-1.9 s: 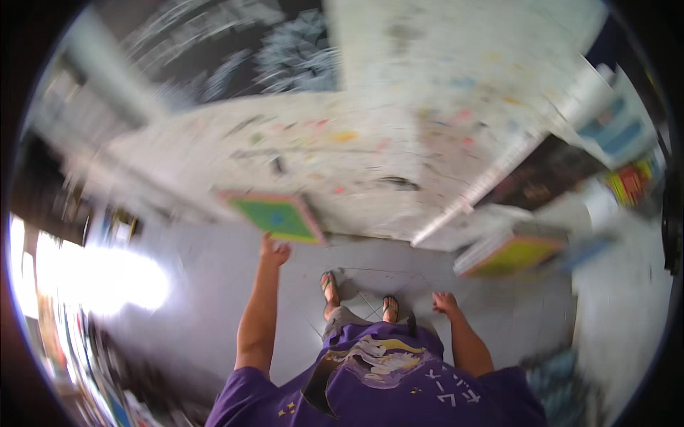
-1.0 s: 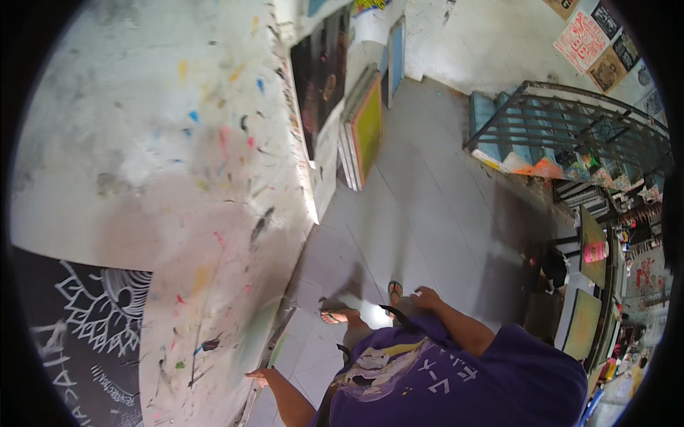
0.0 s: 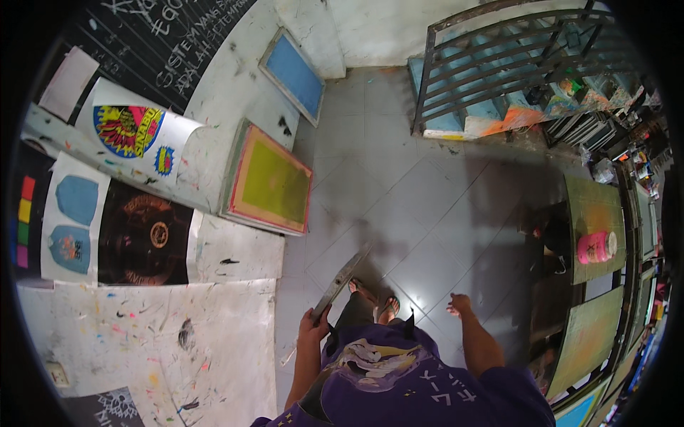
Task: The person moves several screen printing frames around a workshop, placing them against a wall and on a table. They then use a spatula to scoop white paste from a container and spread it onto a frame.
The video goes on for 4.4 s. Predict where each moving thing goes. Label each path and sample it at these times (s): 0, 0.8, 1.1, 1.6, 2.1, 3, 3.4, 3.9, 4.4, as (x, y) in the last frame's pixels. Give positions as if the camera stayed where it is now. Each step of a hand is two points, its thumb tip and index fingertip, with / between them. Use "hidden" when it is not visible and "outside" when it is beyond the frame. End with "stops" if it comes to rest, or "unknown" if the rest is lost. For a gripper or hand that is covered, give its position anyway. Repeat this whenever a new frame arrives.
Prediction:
green screen frame with pink border: (331, 296) (341, 138) (338, 100) (352, 60) (373, 44) (364, 38) (369, 34) stops
left hand: (314, 308)/(320, 305) (348, 131)/(351, 135) (349, 102)/(346, 107) (357, 58)/(356, 65) (332, 49)/(339, 54) (335, 33)/(338, 37) (337, 25)/(340, 29) (355, 37)/(352, 41) (404, 59)/(404, 65)
right hand: (451, 293)/(449, 298) (432, 198)/(432, 206) (412, 109)/(402, 127) (391, 57)/(392, 65) (403, 36)/(407, 43) (398, 29)/(396, 34) (395, 31)/(401, 39) (386, 77)/(384, 84) (386, 97)/(384, 104)

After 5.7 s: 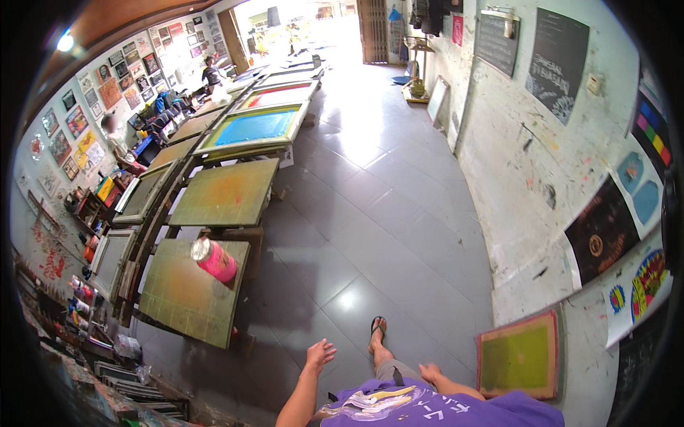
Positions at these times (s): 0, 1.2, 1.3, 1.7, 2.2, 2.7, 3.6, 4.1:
left hand: (325, 340)/(325, 340) (284, 173)/(285, 176) (275, 165)/(274, 168) (251, 164)/(245, 173) (246, 159)/(240, 173) (242, 154)/(236, 167) (240, 137)/(232, 138) (252, 128)/(246, 122)
right hand: (418, 365)/(423, 374) (397, 227)/(399, 236) (393, 210)/(393, 218) (357, 167)/(359, 174) (311, 115)/(312, 121) (280, 121)/(280, 120) (324, 109)/(325, 112) (366, 159)/(369, 157)

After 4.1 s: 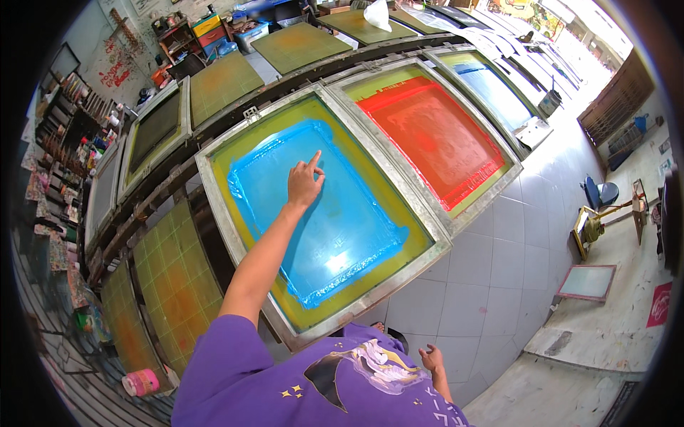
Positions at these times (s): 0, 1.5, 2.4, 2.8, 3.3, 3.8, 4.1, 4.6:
screen frame with light blue ink: (317, 211) (317, 211) (316, 214) (314, 211) (318, 219) (546, 302) outside outside
left hand: (322, 176)/(320, 152) (268, 364)/(256, 360) (230, 287)/(245, 291) (241, 263)/(251, 274) (230, 277)/(240, 268) (382, 334)/(407, 311) (472, 394)/(467, 395) (504, 382)/(497, 374)
right hand: (421, 351)/(431, 344) (410, 315)/(414, 314) (431, 258)/(424, 255) (435, 247)/(426, 247) (438, 264)/(443, 264) outside/(491, 412) outside outside

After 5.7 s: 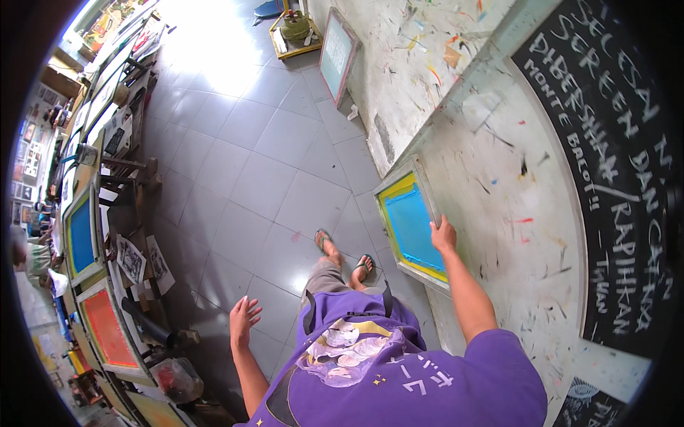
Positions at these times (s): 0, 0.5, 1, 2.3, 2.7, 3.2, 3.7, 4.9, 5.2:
screen frame with light blue ink: (413, 227) (420, 214) (421, 211) stops
screen frame with red ink: (108, 330) (108, 330) (108, 330) (108, 330) (108, 330) (108, 330) (110, 328) (87, 287) (177, 288)
left hand: (245, 297)/(247, 296) (233, 254)/(237, 257) (252, 255)/(254, 258) (262, 388)/(266, 385) (229, 387)/(233, 383) (160, 391)/(164, 387) (139, 374)/(150, 376) (86, 347)/(90, 337) (104, 285)/(118, 284)
right hand: (432, 223)/(443, 217) (441, 204)/(454, 199) (443, 198)/(453, 190) (276, 298)/(272, 287) (223, 314)/(225, 303) (144, 282)/(151, 273) (119, 274)/(127, 267) (151, 342)/(141, 308) (242, 354)/(245, 323)

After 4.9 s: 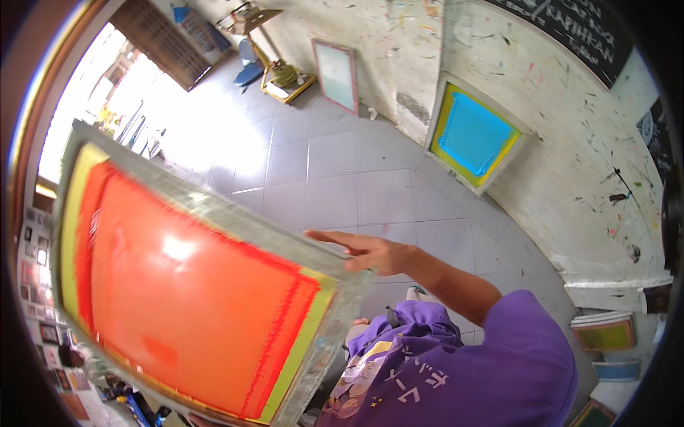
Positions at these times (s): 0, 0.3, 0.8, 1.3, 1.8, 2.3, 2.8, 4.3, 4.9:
screen frame with red ink: (192, 294) (345, 223) (431, 182) (454, 154) (465, 144) (473, 129) (472, 150) stops
left hand: (191, 404)/(196, 392) (221, 283)/(240, 281) (346, 173)/(349, 176) (397, 133)/(399, 139) (412, 122)/(418, 131) (425, 104)/(427, 114) (421, 118)/(419, 125) (348, 327)/(353, 329) (230, 312)/(232, 310)
right hand: (338, 272)/(310, 240) (444, 234)/(425, 218) (478, 217)/(470, 220) (499, 197)/(489, 198) (506, 185)/(497, 186) (521, 167)/(509, 175) (475, 184)/(478, 192) (355, 236)/(356, 236) (269, 202)/(274, 201)

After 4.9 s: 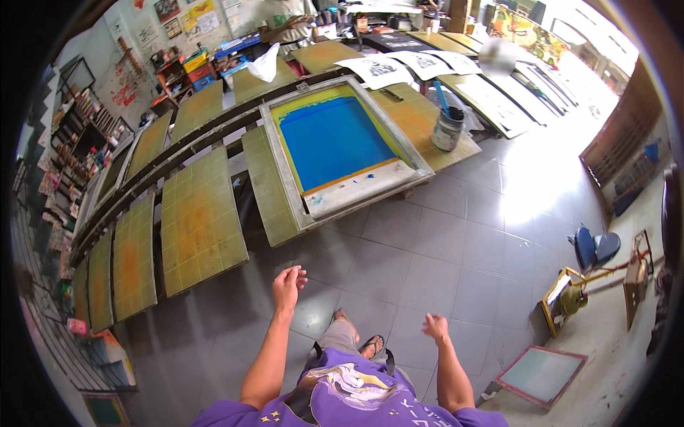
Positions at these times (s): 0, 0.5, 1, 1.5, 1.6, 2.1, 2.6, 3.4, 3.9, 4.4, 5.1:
wide squeegee with orange blade: (358, 188) (358, 188) (360, 183) (321, 195) (304, 222) outside outside outside outside (104, 415) (74, 370)
left hand: (296, 269)/(301, 269) (313, 219)/(318, 226) (324, 202)/(322, 213) (291, 255)/(288, 261) (278, 301)/(274, 304) outside outside outside outside outside (78, 389)/(79, 388)
right hand: (426, 314)/(427, 316) (418, 180)/(425, 183) (417, 177)/(421, 185) (388, 173)/(380, 179) (371, 186)/(362, 192) (282, 374)/(276, 370) (248, 417)/(253, 416) outside (131, 424)/(132, 422) (101, 394)/(102, 392) (76, 358)/(76, 355)

